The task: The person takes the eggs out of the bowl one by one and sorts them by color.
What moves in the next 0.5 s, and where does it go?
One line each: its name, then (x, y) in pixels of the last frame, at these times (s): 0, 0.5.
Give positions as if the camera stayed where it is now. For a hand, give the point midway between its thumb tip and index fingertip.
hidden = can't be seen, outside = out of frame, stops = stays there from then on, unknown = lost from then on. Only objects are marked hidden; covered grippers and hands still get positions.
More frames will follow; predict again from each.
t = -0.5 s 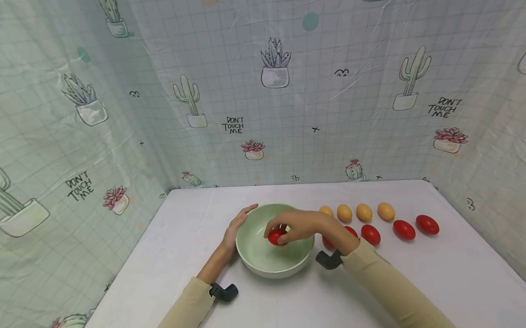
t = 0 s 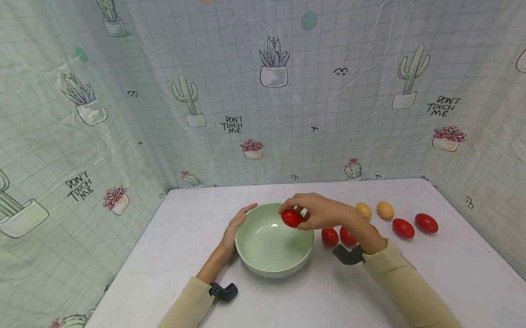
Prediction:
red egg: (292, 218) (325, 211)
right hand: (288, 223) (317, 215)

